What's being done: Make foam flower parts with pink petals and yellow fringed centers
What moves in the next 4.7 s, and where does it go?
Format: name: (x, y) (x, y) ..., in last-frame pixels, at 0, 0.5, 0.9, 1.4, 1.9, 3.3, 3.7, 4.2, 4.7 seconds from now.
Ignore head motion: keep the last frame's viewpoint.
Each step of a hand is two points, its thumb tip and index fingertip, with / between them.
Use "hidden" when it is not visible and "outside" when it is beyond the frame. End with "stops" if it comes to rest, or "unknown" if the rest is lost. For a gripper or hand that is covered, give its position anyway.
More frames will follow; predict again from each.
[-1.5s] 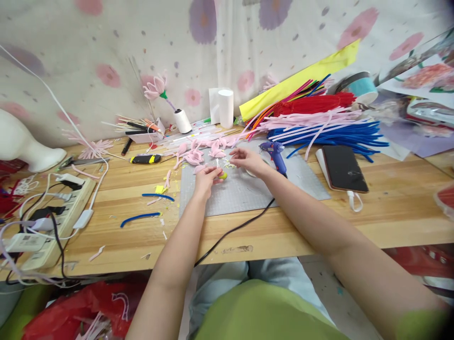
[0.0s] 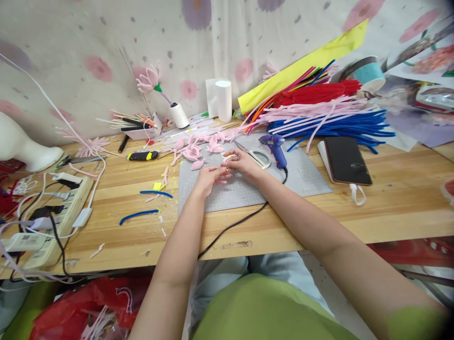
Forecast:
white-handled scissors: (255, 156) (255, 156) (255, 156) (255, 156) (245, 157) (227, 171) stops
small yellow-tipped stamen bunch: (225, 164) (225, 166) (223, 163) (219, 162) (209, 163) (205, 164) stops
left hand: (229, 167)/(228, 169) (229, 167)/(228, 168) (229, 166)/(227, 167) (226, 164)/(224, 165) (207, 161)/(206, 158) (203, 163)/(203, 164) (205, 163)/(204, 164) (203, 162)/(204, 161) (202, 161)/(203, 160)
right hand: (222, 165)/(226, 157) (222, 165)/(225, 157) (221, 164)/(221, 156) (217, 165)/(215, 155) (242, 155)/(241, 151) (227, 173)/(235, 167) (229, 172)/(235, 168) stops

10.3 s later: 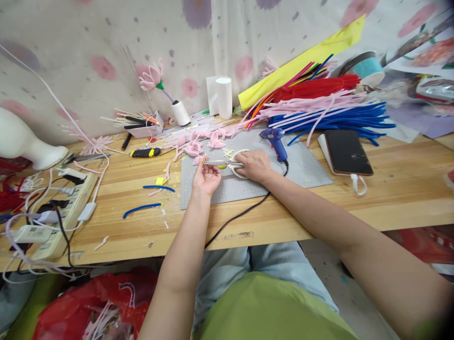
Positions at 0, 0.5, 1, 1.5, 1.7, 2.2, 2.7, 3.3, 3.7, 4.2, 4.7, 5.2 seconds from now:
white-handled scissors: (228, 163) (228, 164) (229, 163) (234, 159) (230, 161) (227, 164) (227, 163) (228, 162) (245, 141) (248, 149) (255, 150) (255, 150)
small yellow-tipped stamen bunch: (204, 160) (203, 160) (202, 161) (204, 158) (202, 160) (201, 161) (201, 161) (201, 159) (202, 159) (213, 160) (222, 158) (223, 156)
left hand: (201, 160)/(204, 163) (202, 159)/(204, 161) (200, 159)/(202, 160) (202, 159)/(201, 158) (200, 160)/(200, 159) (199, 160)/(201, 160) (200, 159)/(202, 160) (200, 159)/(201, 160) (206, 157)/(206, 156) (219, 162)/(219, 161) unknown
right hand: (235, 168)/(238, 162) (235, 167)/(238, 163) (235, 167)/(239, 162) (239, 163)/(242, 159) (236, 166)/(240, 162) (234, 168)/(236, 163) (234, 166)/(236, 162) (235, 166)/(238, 162) (242, 155)/(249, 150) (251, 153)/(253, 145) (221, 163)/(224, 151) (223, 154)/(231, 147)

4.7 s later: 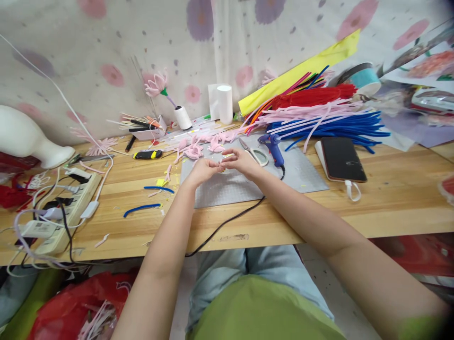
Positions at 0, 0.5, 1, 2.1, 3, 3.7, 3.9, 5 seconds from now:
white-handled scissors: (254, 154) (254, 154) (254, 154) (254, 154) (254, 154) (254, 154) (254, 154) (219, 171)
small yellow-tipped stamen bunch: (221, 161) (221, 160) (224, 161) (219, 164) (220, 164) (215, 164) (215, 163) (193, 161)
right hand: (219, 166)/(222, 155) (221, 158)/(230, 152) (221, 155)/(232, 152) (219, 162)/(228, 156) (221, 161)/(229, 156) (288, 154)/(290, 155) (260, 163)/(257, 158) (217, 181)/(226, 169)

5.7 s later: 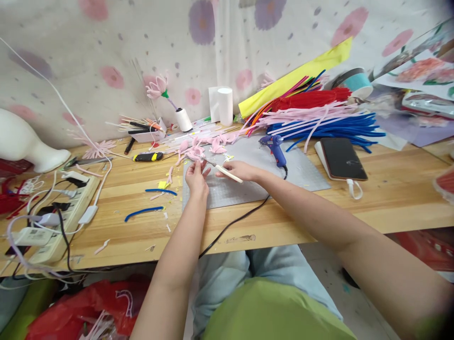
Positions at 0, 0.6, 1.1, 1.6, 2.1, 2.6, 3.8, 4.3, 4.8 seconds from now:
white-handled scissors: (221, 169) (220, 167) (205, 183) stops
blue hot glue gun: (275, 146) (275, 146) (275, 146) (275, 146) (275, 146) (275, 143) (258, 155) stops
small yellow-tipped stamen bunch: (199, 161) (195, 158) (145, 168) (182, 157) (218, 159) (232, 166) stops
small yellow round flower center: hidden hidden hidden (224, 168) (235, 168) stops
left hand: (198, 158)/(199, 163) (195, 159)/(195, 162) (145, 170)/(146, 170) (185, 155)/(185, 157) (219, 158)/(216, 160) (235, 166)/(233, 167) (230, 165)/(230, 166) stops
right hand: (212, 174)/(227, 177) (211, 173)/(227, 177) (207, 186)/(211, 179) (221, 171)/(219, 164) (242, 173)/(235, 162) (266, 157)/(275, 155) (252, 163)/(264, 170) stops

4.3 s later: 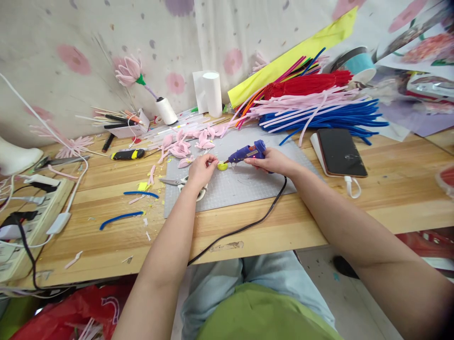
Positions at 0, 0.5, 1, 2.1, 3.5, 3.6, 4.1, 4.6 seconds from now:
blue hot glue gun: (248, 152) (245, 152) (246, 152) (248, 151) (259, 139) stops
right hand: (242, 161)/(255, 166) (240, 162)/(254, 167) (239, 161)/(253, 166) (242, 160)/(256, 165) (251, 147)/(256, 154) (252, 146)/(257, 148) (254, 152)/(263, 143) (254, 165)/(268, 164)

